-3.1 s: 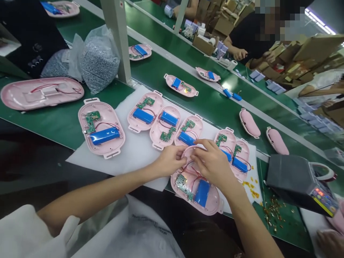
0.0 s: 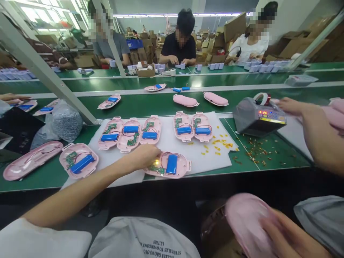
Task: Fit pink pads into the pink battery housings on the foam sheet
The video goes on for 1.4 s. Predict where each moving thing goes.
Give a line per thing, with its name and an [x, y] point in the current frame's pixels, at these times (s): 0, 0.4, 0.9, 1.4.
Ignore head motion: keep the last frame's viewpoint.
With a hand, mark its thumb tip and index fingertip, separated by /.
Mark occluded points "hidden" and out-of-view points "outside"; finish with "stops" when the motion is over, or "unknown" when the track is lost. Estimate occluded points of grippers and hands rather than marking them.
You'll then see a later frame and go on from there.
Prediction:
pink battery housing: [167, 165] [157, 165] stops
pink oval pad: [253, 224] [154, 149] [150, 136] [150, 137]
left hand: [154, 156]/[153, 162] [138, 147]/[141, 150] [133, 146]/[135, 148] [135, 142]/[133, 140]
right hand: [240, 194]/[239, 187] [155, 139]/[155, 138] [155, 133]/[164, 128] [152, 138]/[158, 131]

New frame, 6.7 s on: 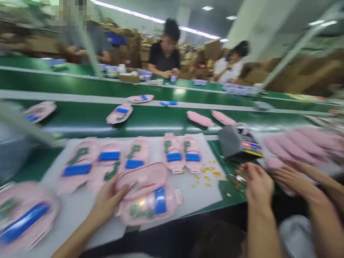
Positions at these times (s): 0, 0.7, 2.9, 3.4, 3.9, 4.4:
pink battery housing: [149, 205] [149, 205] [162, 204] [156, 209] stops
pink oval pad: [141, 181] [133, 186] [177, 122] stops
pink battery housing: [119, 113] [119, 113] [161, 203] [156, 209] stops
left hand: [130, 185]/[131, 177] [123, 191]/[129, 177] [187, 216]/[176, 190] unknown
right hand: [238, 161]/[237, 166] [126, 185]/[129, 187] outside unknown

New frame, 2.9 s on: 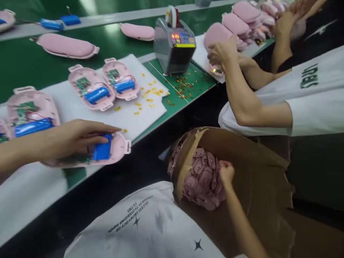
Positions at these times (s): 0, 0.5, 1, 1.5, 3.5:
pink battery housing: [91, 149] [84, 157] stops
pink battery housing: [91, 149] [84, 157] stops
pink oval pad: hidden hidden hidden [113, 122] [105, 136]

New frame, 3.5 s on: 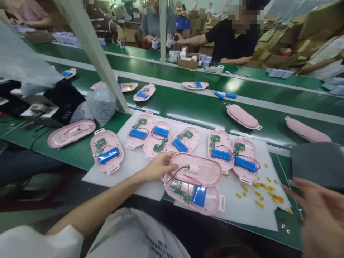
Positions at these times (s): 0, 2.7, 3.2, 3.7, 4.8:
pink oval pad: [196, 169] [226, 105] stops
pink battery housing: [145, 92] hidden hidden hidden [185, 197]
pink oval pad: hidden hidden hidden outside [198, 196]

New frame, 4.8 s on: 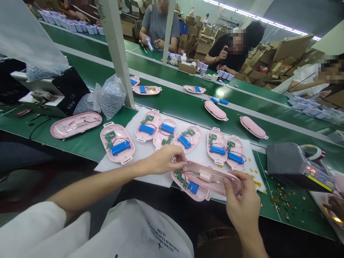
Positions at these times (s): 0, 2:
pink oval pad: [207, 177] [195, 158]
left hand: [184, 164]/[183, 166] [187, 157]/[183, 155]
right hand: [226, 177]/[229, 175] [300, 177]/[288, 181]

